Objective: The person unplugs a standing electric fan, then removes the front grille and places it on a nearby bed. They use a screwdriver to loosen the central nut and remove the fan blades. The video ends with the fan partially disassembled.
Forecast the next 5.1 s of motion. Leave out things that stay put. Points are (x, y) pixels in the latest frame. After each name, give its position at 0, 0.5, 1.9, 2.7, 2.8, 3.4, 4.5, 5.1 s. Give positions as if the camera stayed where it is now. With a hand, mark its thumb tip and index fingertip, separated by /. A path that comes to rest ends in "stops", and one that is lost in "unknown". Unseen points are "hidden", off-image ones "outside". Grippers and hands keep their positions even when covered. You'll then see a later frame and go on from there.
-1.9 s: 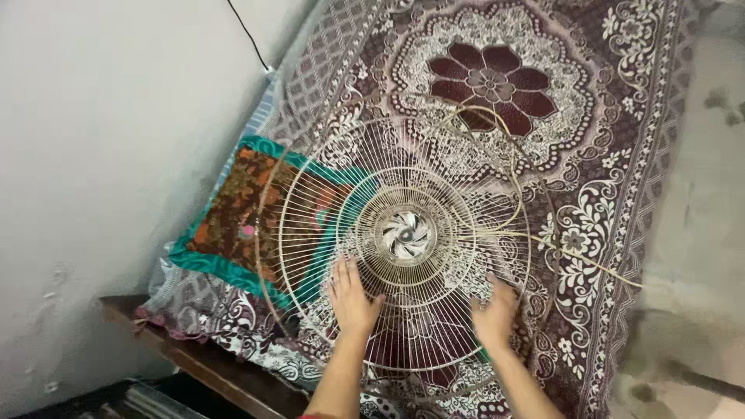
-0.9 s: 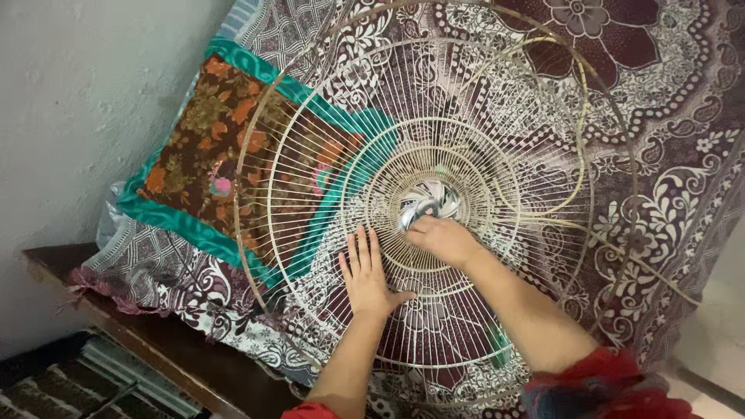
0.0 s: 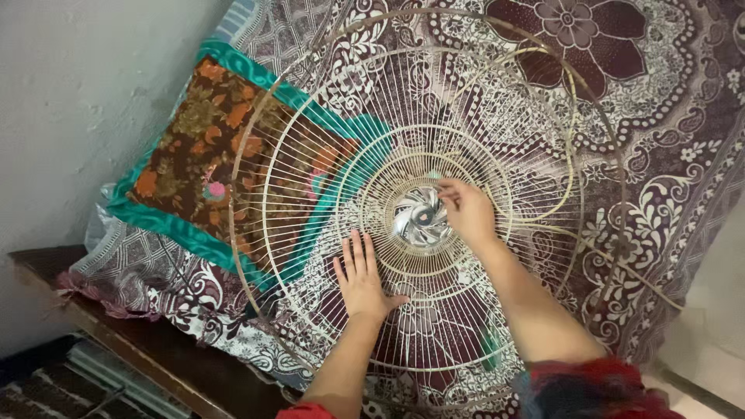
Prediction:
round wire front grille: (423, 212) (423, 212) (423, 212) (423, 212) (423, 212) (423, 212) (423, 212) (439, 200)
left hand: (406, 305)/(364, 232) (410, 302)/(366, 230) (408, 299)/(365, 228) (416, 302)/(370, 230) (416, 302)/(369, 229) (418, 306)/(372, 232) (409, 308)/(389, 266) (412, 323)/(402, 289)
right hand: (443, 200)/(438, 182) (458, 201)/(453, 183) (401, 193)/(407, 189) (447, 202)/(450, 187) (460, 202)/(476, 186) (460, 190)/(467, 192) (430, 366)/(423, 346) (425, 392)/(439, 386)

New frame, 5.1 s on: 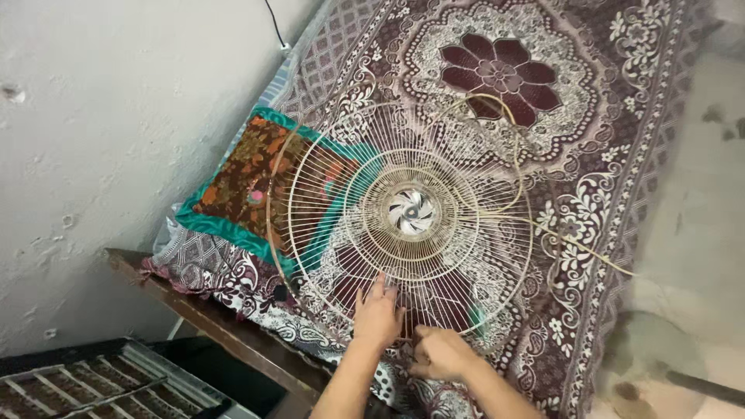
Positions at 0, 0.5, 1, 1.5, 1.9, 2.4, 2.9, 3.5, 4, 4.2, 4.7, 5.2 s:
round wire front grille: (410, 215) (424, 195) (448, 135) (443, 86) (438, 80) (435, 78) (435, 92) (404, 146) (364, 243) (370, 248) (383, 244) (393, 238)
round silver grille cap: (410, 213) (421, 189) (426, 176) (428, 154) (423, 156) (422, 175) (414, 206) (223, 203) (243, 250) (284, 264) (334, 268) (337, 265)
left hand: (402, 310)/(393, 288) (423, 259)/(389, 274) (368, 179)/(356, 169) (407, 171)/(415, 136) (404, 165)/(410, 138) (411, 191)/(411, 182) (394, 198)/(407, 194) (160, 200)/(156, 188) (204, 259)/(205, 252) (265, 280)/(260, 276) (326, 294)/(308, 287) (470, 389)/(466, 338)
right hand: (419, 373)/(430, 367) (447, 291)/(473, 285) (483, 58)/(514, 73) outside outside outside outside (390, 108)/(416, 123) (325, 377)/(326, 365) (344, 389)/(345, 381) (403, 360)/(397, 351) (505, 347)/(513, 333)

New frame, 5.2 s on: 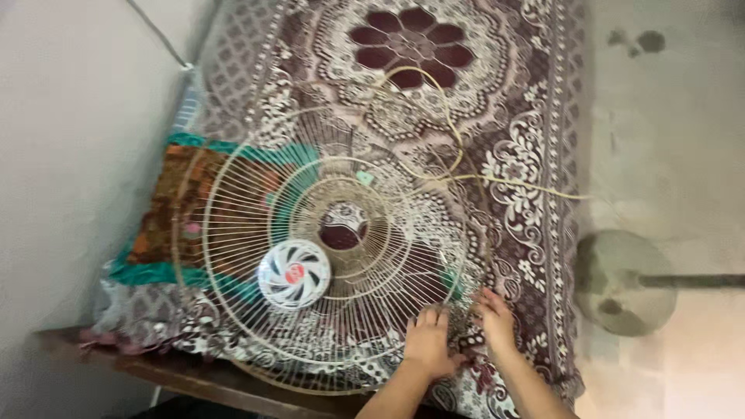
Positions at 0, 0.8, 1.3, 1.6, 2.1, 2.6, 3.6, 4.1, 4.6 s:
round wire front grille: (341, 230) (339, 223) (329, 234) (358, 212) stops
green-handled screwdriver: (451, 282) (464, 320) (498, 341) (513, 354) (648, 389) hidden hidden outside outside
green pedestal fan with rear guard: (687, 282) (687, 282) (687, 282) (687, 282) (687, 282) (687, 282) outside outside outside
left hand: (456, 361)/(440, 311) (449, 350)/(459, 317) (431, 362)/(438, 335) (453, 362)/(465, 341) (555, 368)/(600, 325) outside outside outside outside
right hand: (480, 306)/(484, 290) (461, 315)/(468, 288) (486, 359)/(499, 346) (492, 363)/(509, 341) (572, 362)/(575, 353) outside outside outside outside

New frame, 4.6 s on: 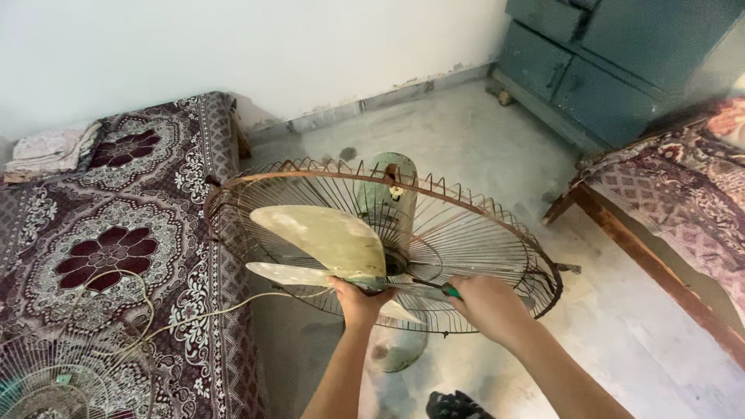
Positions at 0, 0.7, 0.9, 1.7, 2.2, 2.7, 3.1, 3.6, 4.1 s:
green-handled screwdriver: (442, 289) (385, 297) (378, 305) (360, 275) (359, 271) (358, 269) (358, 273) stops
pale green fan blades: (343, 258) (326, 230) (326, 222) (325, 225) (326, 222) (329, 220) stops
left hand: (395, 289)/(327, 272) (357, 283)/(323, 239) (341, 247)/(333, 240) (347, 279)/(334, 239) (348, 279)/(338, 239) (351, 276)/(338, 239) (356, 284)/(323, 240) stops
right hand: (449, 303)/(456, 293) (415, 339)/(408, 303) (391, 339)/(394, 312) (368, 299)/(370, 284) (361, 293)/(367, 278) (357, 289)/(365, 274) (362, 288)/(363, 271) (359, 288)/(363, 285) (360, 282)/(363, 277)

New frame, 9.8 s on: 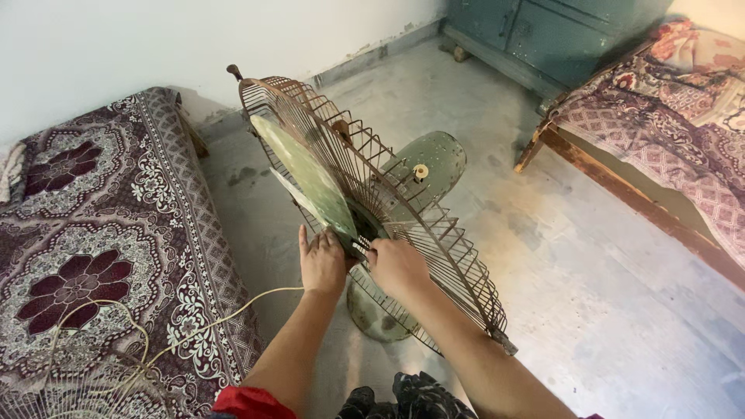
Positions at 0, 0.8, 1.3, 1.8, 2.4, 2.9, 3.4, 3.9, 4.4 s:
green-handled screwdriver: (364, 248) (367, 247) (364, 249) (368, 253) (364, 267) (387, 279) (380, 272) stops
pale green fan blades: (322, 201) (320, 200) (319, 201) (317, 196) (336, 221) (331, 215) (314, 211) stops
left hand: (356, 256)/(324, 227) (349, 245)/(332, 236) (348, 247)/(329, 235) (345, 243)/(330, 233) (342, 255)/(337, 239) (339, 244)/(313, 235) (348, 255)/(316, 234) (348, 261)/(317, 229) (355, 258)/(319, 228)
right hand: (369, 255)/(375, 259) (371, 254)/(373, 251) (369, 255)/(371, 252) (374, 266)/(377, 262) (367, 280)/(369, 267) (395, 293)/(401, 289) (386, 290)/(392, 261) (388, 289)/(402, 285) (384, 302)/(390, 279)

